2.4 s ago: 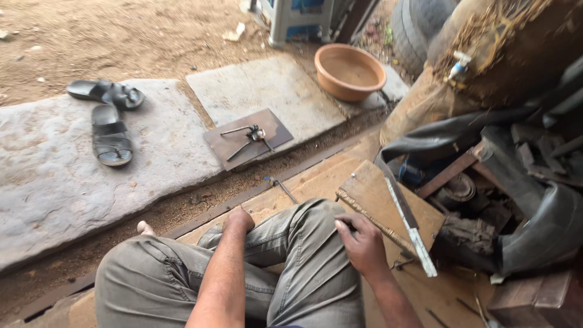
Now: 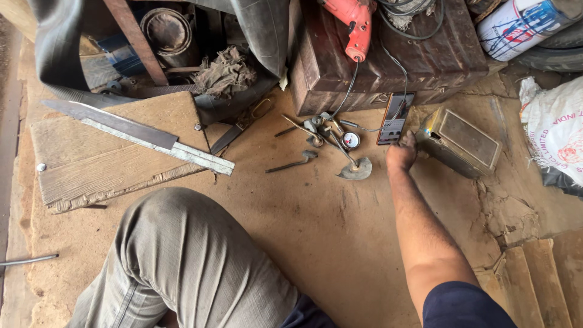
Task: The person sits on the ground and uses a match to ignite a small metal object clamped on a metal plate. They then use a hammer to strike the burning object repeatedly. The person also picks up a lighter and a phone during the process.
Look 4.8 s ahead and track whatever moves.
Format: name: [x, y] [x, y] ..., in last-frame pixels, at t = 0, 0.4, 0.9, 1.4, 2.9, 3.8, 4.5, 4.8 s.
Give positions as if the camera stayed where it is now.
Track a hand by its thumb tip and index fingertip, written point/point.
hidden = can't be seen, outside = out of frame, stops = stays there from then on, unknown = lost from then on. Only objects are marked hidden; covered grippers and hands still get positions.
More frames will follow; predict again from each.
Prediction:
thin metal rod tool with a dark head: [27, 261] [27, 261] [27, 261] [27, 261] [27, 261] [12, 278] outside outside
left hand: [46, 301]/[25, 309] [43, 292]/[28, 295] outside outside outside outside outside outside
right hand: [394, 139]/[409, 129] [355, 156]/[364, 146] [51, 245]/[31, 240] [3, 320]/[6, 310] [254, 130]/[257, 127] [1, 296]/[5, 275] outside outside

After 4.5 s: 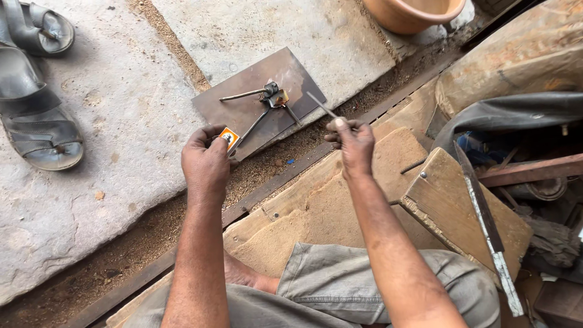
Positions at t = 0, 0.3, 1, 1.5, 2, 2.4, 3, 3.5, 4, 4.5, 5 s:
thin metal rod tool with a dark head: [328, 110] [312, 110] [308, 113] stops
left hand: [219, 142]/[225, 129] [224, 142]/[229, 129] [226, 141]/[231, 130] [225, 142]/[231, 129] [225, 143]/[230, 130] [225, 144]/[230, 131] [225, 145]/[229, 132] [225, 145]/[229, 131] [225, 143]/[228, 131] [235, 145]/[227, 130] [233, 142]/[229, 134]
right hand: [339, 120]/[344, 119] [324, 119]/[329, 119] [321, 120]/[327, 121] [321, 121]/[326, 121] [320, 120]/[327, 121] [320, 120]/[326, 120] [318, 120]/[324, 121] [318, 122]/[323, 122] stops

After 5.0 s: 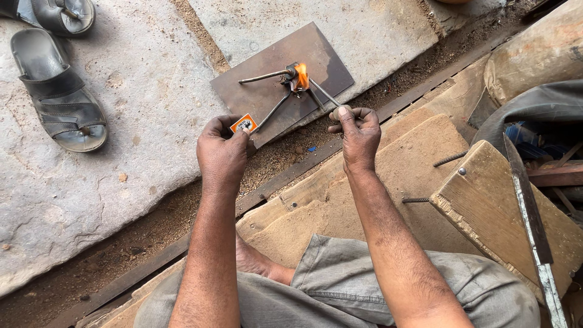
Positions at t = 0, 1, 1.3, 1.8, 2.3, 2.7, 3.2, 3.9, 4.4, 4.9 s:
orange matchbox: [244, 126] [245, 126] [244, 126] [245, 127] [245, 126] [245, 126] [244, 126] [243, 127] [242, 127] [171, 122]
thin metal rod tool with a dark head: [329, 96] [328, 95] [327, 96] [327, 96] [327, 94] [327, 97] [328, 96] [325, 100] [325, 100] [367, 112]
left hand: [245, 130]/[242, 121] [245, 131]/[243, 121] [245, 132]/[241, 121] [245, 131]/[241, 121] [245, 131]/[241, 121] [245, 131]/[242, 122] [244, 131]/[241, 121] [244, 132]/[241, 121] [241, 133]/[239, 122] [171, 128]/[160, 120]
right hand: [344, 109]/[350, 110] [343, 109]/[349, 109] [342, 109]/[348, 109] [341, 110]/[348, 110] [343, 109]/[349, 109] [341, 110]/[348, 110] [343, 109]/[350, 110] [340, 110]/[347, 111] [340, 111]/[346, 111] [372, 124]/[381, 126]

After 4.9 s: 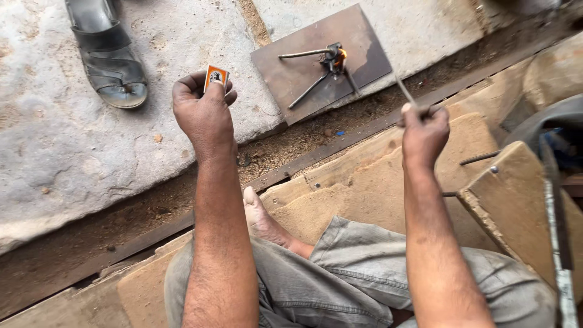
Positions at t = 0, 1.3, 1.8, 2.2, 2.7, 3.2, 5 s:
orange matchbox: [216, 79] [196, 70] [221, 73] stops
thin metal rod tool with a dark head: [407, 94] [363, 159] stops
small curved dark rubber scrap: hidden [284, 161] [348, 108] [355, 70] stops
left hand: [216, 84]/[206, 76] [195, 75]/[184, 66] [219, 78]/[210, 69] [222, 77]/[216, 69] stops
right hand: [408, 108]/[416, 111] [278, 164]/[282, 161] [349, 115]/[350, 109] [361, 73]/[365, 68] [362, 67]/[366, 64] [361, 66]/[364, 62] [359, 65]/[362, 61]

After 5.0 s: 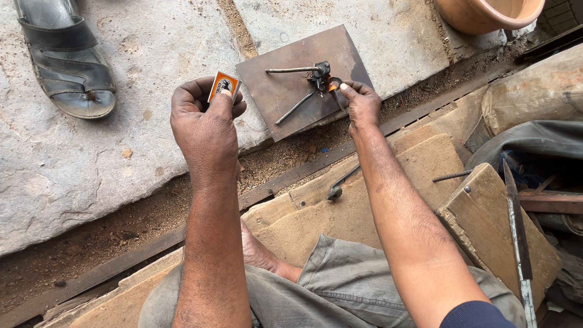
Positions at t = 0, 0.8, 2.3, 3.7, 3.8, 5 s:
orange matchbox: [224, 87] [226, 87] [250, 112] [245, 111] [245, 110] [241, 115]
small curved dark rubber scrap: [338, 92] [333, 75] [333, 190] [331, 192] stops
left hand: [221, 92]/[215, 83] [222, 92]/[214, 83] [247, 118]/[246, 103] [243, 120]/[241, 99] [242, 120]/[240, 99] [258, 115]/[240, 101]
right hand: [342, 87]/[345, 83] [336, 77]/[339, 72] [334, 196]/[339, 187] [328, 199]/[335, 187] stops

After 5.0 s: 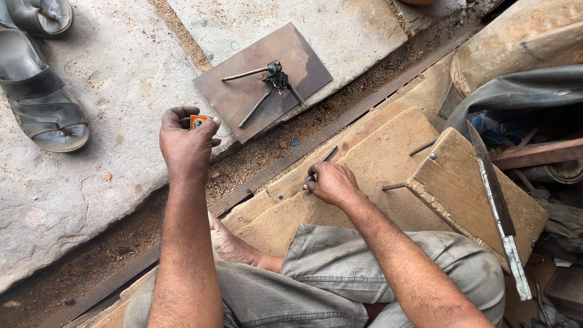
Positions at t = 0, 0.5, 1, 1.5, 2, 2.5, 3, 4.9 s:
orange matchbox: [200, 122] [196, 122] [194, 121] [193, 121] [195, 121] [192, 116] [192, 117] outside
small curved dark rubber scrap: [309, 181] [309, 180] [309, 180] [309, 180] [297, 128] [286, 78] [286, 83] hidden
left hand: [215, 119]/[197, 110] [210, 121]/[195, 111] [212, 122]/[195, 111] [209, 122]/[196, 110] [208, 120]/[197, 110] [205, 113]/[195, 104] [205, 114]/[194, 106] [220, 173]/[217, 166]
right hand: [308, 187]/[313, 177] [307, 187]/[312, 177] [307, 187]/[312, 176] [307, 187]/[312, 176] [304, 125]/[307, 120] [286, 78]/[290, 75] [294, 77]/[296, 75] outside

